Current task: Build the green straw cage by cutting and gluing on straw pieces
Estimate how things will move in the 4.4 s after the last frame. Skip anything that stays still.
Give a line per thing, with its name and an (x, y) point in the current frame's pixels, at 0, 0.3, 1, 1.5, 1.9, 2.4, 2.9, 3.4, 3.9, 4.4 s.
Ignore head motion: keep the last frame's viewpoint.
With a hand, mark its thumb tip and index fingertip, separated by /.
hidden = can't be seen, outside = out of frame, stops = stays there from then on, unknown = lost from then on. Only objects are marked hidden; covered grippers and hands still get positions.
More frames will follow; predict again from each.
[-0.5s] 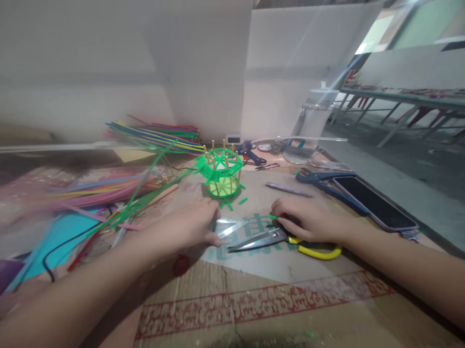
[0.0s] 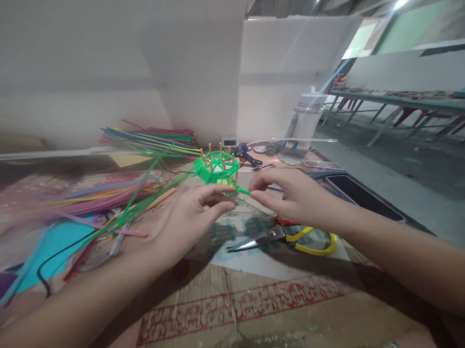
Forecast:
short green straw piece: (243, 191) (237, 198) (235, 199) (234, 199) (240, 205) (230, 194) (231, 194) (233, 195) (233, 202) (233, 207)
left hand: (236, 202)/(236, 193) (238, 205)/(239, 202) (238, 206)/(239, 201) (238, 206)/(237, 204) (238, 203)/(236, 221) (221, 192)/(220, 210) (221, 192)/(220, 210) (225, 195)/(222, 212) (233, 209)/(228, 223) (212, 184)/(209, 195)
right hand: (253, 194)/(255, 199) (244, 200)/(247, 207) (243, 200)/(245, 209) (243, 202)/(246, 210) (245, 208)/(251, 213) (247, 196)/(245, 197) (245, 196)/(244, 195) (246, 196)/(248, 200) (234, 211)/(232, 213) (237, 210)/(238, 210)

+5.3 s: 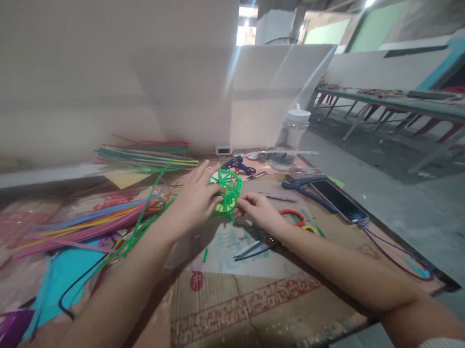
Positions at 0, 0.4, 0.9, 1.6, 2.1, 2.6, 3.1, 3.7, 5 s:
green straw cage with wooden sticks: (225, 191) (224, 197) (222, 196) (220, 194) (218, 195) stops
blue hot glue gun: (238, 164) (238, 164) (236, 165) (266, 154) (262, 191) (261, 195) (260, 195) (258, 199) (259, 199)
left hand: (220, 198)/(221, 195) (213, 189)/(219, 184) (225, 204)/(221, 190) (221, 192)/(216, 192) (216, 189)/(213, 194) stops
right hand: (232, 201)/(237, 209) (243, 214)/(248, 222) (247, 172)/(247, 162) (255, 161)/(256, 166) (250, 203)/(252, 204) (249, 205)/(258, 206) (248, 206)/(259, 205) (248, 210)/(250, 207) (247, 210)/(252, 209)

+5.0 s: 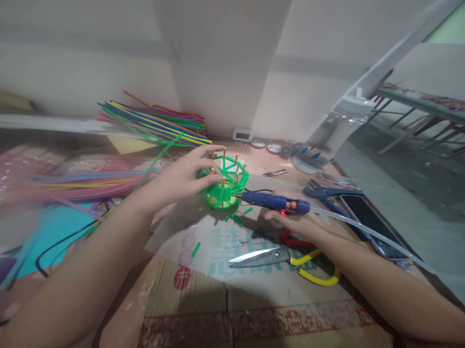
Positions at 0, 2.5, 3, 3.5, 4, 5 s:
blue hot glue gun: (277, 203) (277, 201) (277, 202) (276, 203) (277, 201) (286, 200)
right hand: (258, 213)/(264, 211) (258, 211)/(269, 214) (258, 212)/(272, 214) (260, 213)/(268, 213) (259, 210)/(269, 210) (273, 213)/(276, 209)

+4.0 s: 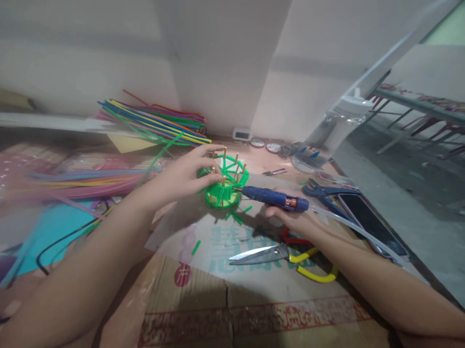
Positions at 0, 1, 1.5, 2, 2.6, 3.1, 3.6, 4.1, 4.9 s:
green straw cage with wooden sticks: (225, 183) (224, 184) (215, 187) (214, 185) (214, 186) (222, 186) stops
blue hot glue gun: (276, 199) (285, 198) (256, 141) (246, 140) (246, 144) (250, 147) stops
short green straw piece: (248, 210) (248, 210) (248, 210) (248, 210) (248, 210) (248, 210) (248, 192) (235, 193) (227, 197)
left hand: (224, 177)/(220, 180) (223, 176)/(220, 180) (211, 183)/(205, 185) (212, 180)/(207, 184) (213, 180)/(208, 185) (220, 179)/(215, 182) (222, 178)/(222, 159) (223, 186)/(222, 186) (223, 189)/(222, 189)
right hand: (258, 209)/(268, 209) (273, 211)/(275, 207) (247, 151)/(247, 152) (239, 146)/(240, 148) (243, 153)/(245, 152) (252, 207)/(247, 203) (249, 196)/(251, 193) (234, 197)/(234, 203) (225, 198)/(228, 207)

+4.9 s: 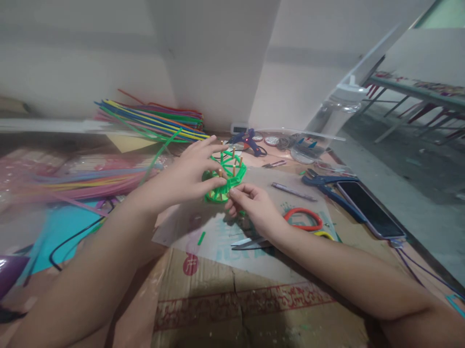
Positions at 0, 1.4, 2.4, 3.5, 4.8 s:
green straw cage with wooden sticks: (225, 178) (225, 178) (225, 178) (224, 170) (227, 168)
left hand: (225, 180)/(224, 181) (225, 183)/(224, 177) (210, 163)/(212, 155) (200, 150)/(202, 149) unknown
right hand: (227, 189)/(231, 198) (234, 195)/(228, 187) (263, 200)/(262, 203) (236, 211)/(239, 203) (238, 203)/(234, 203)

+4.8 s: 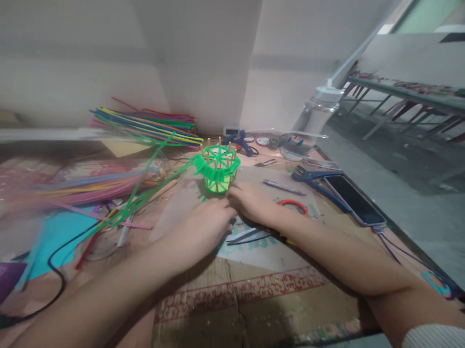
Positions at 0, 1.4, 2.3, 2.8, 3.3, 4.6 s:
short green straw piece: (236, 203) (236, 203) (239, 196) (249, 188) (245, 193) (245, 195)
right hand: (231, 200)/(228, 201) (248, 191)/(250, 194) (249, 197)/(240, 197) (262, 187)/(254, 188) (261, 191)/(253, 193) (260, 193)/(253, 196)

